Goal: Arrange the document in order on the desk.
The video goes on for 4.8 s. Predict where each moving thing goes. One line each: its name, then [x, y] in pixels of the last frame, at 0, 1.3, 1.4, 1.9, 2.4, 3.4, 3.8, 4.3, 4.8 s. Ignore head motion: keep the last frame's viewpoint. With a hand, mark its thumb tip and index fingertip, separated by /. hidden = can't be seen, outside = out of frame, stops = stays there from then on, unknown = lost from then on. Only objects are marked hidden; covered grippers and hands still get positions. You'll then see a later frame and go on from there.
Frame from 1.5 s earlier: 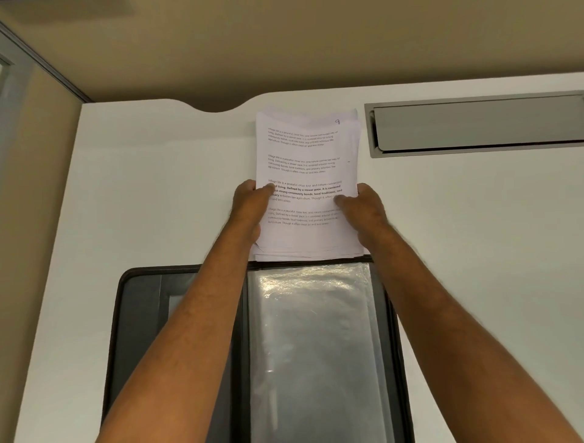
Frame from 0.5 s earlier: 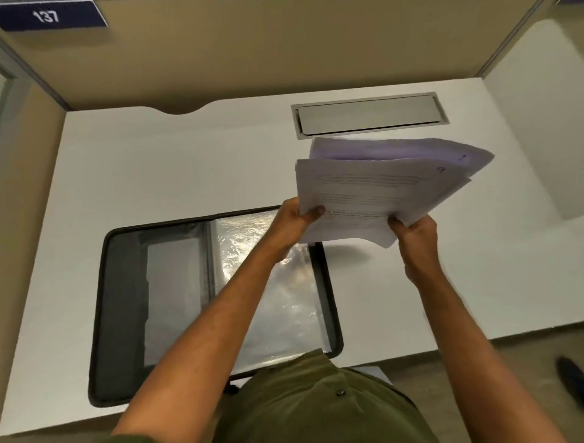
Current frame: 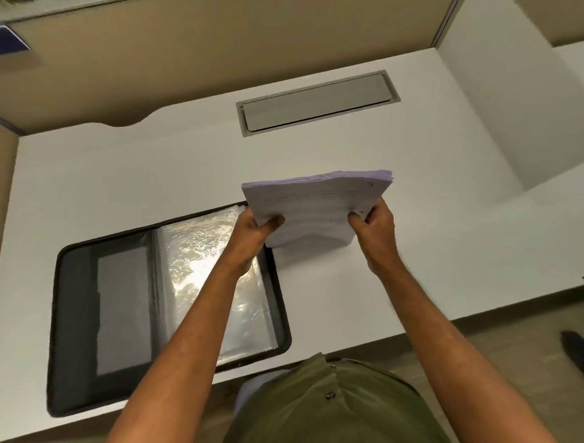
stack of printed pages: [315, 206] [189, 269] [181, 275] [173, 303] [169, 305] [168, 306] [169, 306] [167, 304] [165, 300]
left hand: [283, 220]/[280, 200] [153, 284]/[160, 275] [147, 289]/[155, 280] [139, 312]/[147, 301] [134, 315]/[144, 304] [128, 311]/[136, 298] [134, 313]/[146, 302] [133, 311]/[145, 300] [132, 308]/[142, 296]
right hand: [350, 216]/[353, 199] [219, 266]/[229, 260] [216, 268]/[223, 266] [201, 288]/[215, 291] [214, 282]/[220, 274] [214, 276]/[217, 286] [215, 278]/[220, 271] [197, 283]/[203, 290] [206, 268]/[214, 277]

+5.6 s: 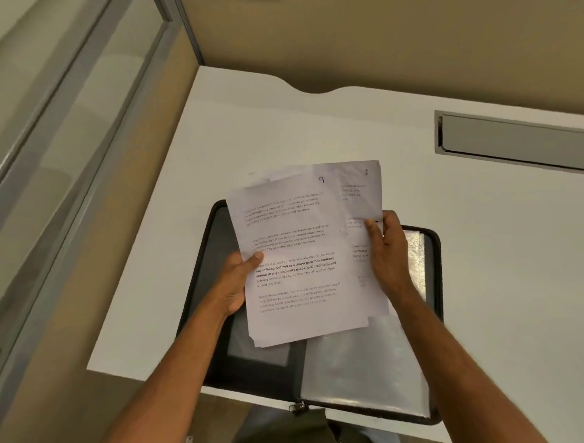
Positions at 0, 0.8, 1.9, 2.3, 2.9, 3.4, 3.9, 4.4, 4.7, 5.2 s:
stack of printed pages: [297, 256] [269, 265] [268, 268] [270, 270] [270, 266] [271, 257] [281, 262] [281, 262] [274, 261] [269, 283]
printed page numbered 1: [360, 224] [315, 143] [248, 129] [243, 126] [240, 122] stops
printed page numbered 2: hidden hidden hidden hidden hidden hidden hidden [330, 212] [334, 225] [332, 174]
left hand: [263, 258]/[269, 248] [232, 263]/[238, 255] [233, 262]/[240, 254] [233, 262]/[240, 255] [231, 261]/[237, 253] [233, 261]/[240, 250] [238, 263]/[245, 253] [240, 263]/[246, 253] [238, 260]/[244, 251] [234, 270]/[241, 264]
right hand: [370, 220]/[368, 223] [341, 142]/[355, 132] [255, 163]/[274, 141] [251, 164]/[268, 140] [295, 147]/[301, 137] [322, 225]/[316, 241] [346, 241]/[352, 227] [336, 235]/[334, 237] [349, 213]/[350, 216] [366, 163]/[380, 148]

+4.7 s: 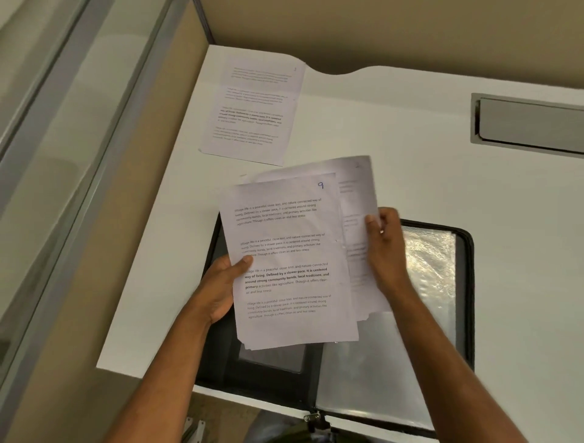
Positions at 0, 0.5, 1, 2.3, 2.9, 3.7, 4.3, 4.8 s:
stack of printed pages: [288, 261] [283, 285] [285, 284] [306, 254] [331, 253] [332, 248] [352, 252] [422, 280]
printed page numbered 2: [356, 224] [354, 166] [340, 137] [338, 123] stops
printed page numbered 3: hidden hidden hidden [367, 209] [429, 171] [437, 143] [436, 135] [436, 135]
left hand: [250, 260]/[257, 249] [246, 270]/[253, 263] [245, 270]/[253, 264] [269, 251]/[273, 243] [298, 236]/[304, 229] [299, 234]/[304, 228] [307, 246]/[315, 239] [373, 272]/[379, 261]
right hand: [374, 212]/[375, 215] [394, 155]/[410, 137] [318, 162]/[338, 134] [370, 243]/[381, 229] [477, 175]/[494, 165] [411, 180]/[430, 156] [411, 251]/[395, 254] [498, 291]/[532, 315]

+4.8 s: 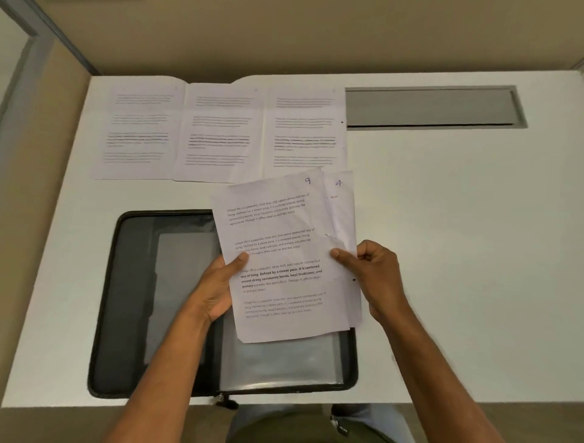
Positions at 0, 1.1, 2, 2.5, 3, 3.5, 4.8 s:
stack of printed pages: [285, 256] [320, 229] [311, 227] [346, 214] [401, 216] [449, 209] [472, 238]
printed page numbered 4: [343, 219] [397, 149] [393, 128] stops
printed page numbered 6: hidden hidden hidden hidden [462, 178] [514, 178] [525, 192]
left hand: [250, 258]/[260, 248] [291, 214]/[293, 208] [281, 216]/[286, 211] [308, 221]/[310, 211] [362, 231]/[361, 219] [405, 224]/[405, 213] [429, 248]/[425, 239]
right hand: [336, 252]/[362, 266] [435, 138]/[449, 137] [372, 164]/[372, 164] [387, 206]/[404, 224] [467, 201]/[475, 219] [516, 202]/[521, 216] [515, 221]/[515, 225]

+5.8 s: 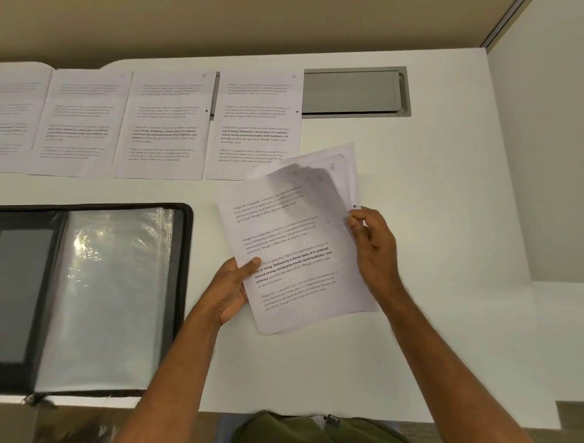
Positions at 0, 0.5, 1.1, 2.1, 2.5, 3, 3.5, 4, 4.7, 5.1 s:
stack of printed pages: [297, 245] [281, 237] [263, 244] [259, 250] [254, 250] [262, 242] [287, 234] [304, 237] [300, 251] [301, 251]
printed page numbered 5: hidden [359, 198] [364, 183] [348, 123] stops
printed page numbered 6: hidden hidden hidden hidden hidden hidden hidden hidden [360, 209] [390, 190]
left hand: [261, 261]/[266, 250] [254, 251]/[254, 243] [232, 257]/[233, 248] [226, 260]/[232, 249] [224, 263]/[227, 250] [229, 259]/[233, 244] [253, 250]/[255, 237] [268, 247]/[271, 234] [266, 256]/[270, 243] [271, 252]/[274, 243]
right hand: [352, 220]/[346, 218] [402, 188]/[394, 190] [397, 186]/[409, 170] [336, 156]/[349, 133] [342, 164]/[345, 153] [331, 220]/[327, 229] [384, 211]/[373, 214] [375, 219]/[386, 214] [375, 232]/[374, 233] [442, 197]/[437, 197]

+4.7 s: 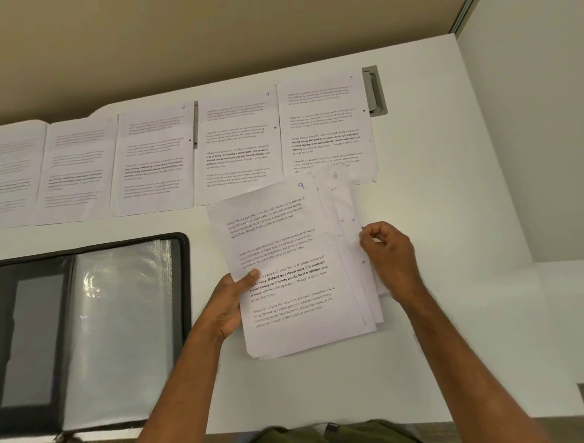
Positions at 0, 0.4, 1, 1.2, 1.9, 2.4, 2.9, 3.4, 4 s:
stack of printed pages: [292, 265] [295, 263] [301, 261] [304, 255] [305, 258] [301, 258] [284, 269] [224, 311] [122, 322]
printed page numbered 6: [345, 215] [374, 191] [397, 185] [415, 173] [431, 132] [422, 113] [415, 114] stops
left hand: [260, 273]/[263, 260] [265, 269]/[268, 259] [272, 264]/[274, 253] [272, 259]/[275, 248] [271, 258]/[275, 249] [268, 260]/[272, 250] [247, 278]/[252, 266] [188, 321]/[199, 303] [92, 337]/[113, 317]
right hand: [363, 236]/[362, 238] [425, 191]/[421, 192] [384, 227]/[402, 210] [409, 208]/[427, 192] [405, 175]/[427, 159] [396, 156]/[419, 139] [347, 237]/[346, 228] [285, 283]/[287, 279] [150, 319]/[160, 316]

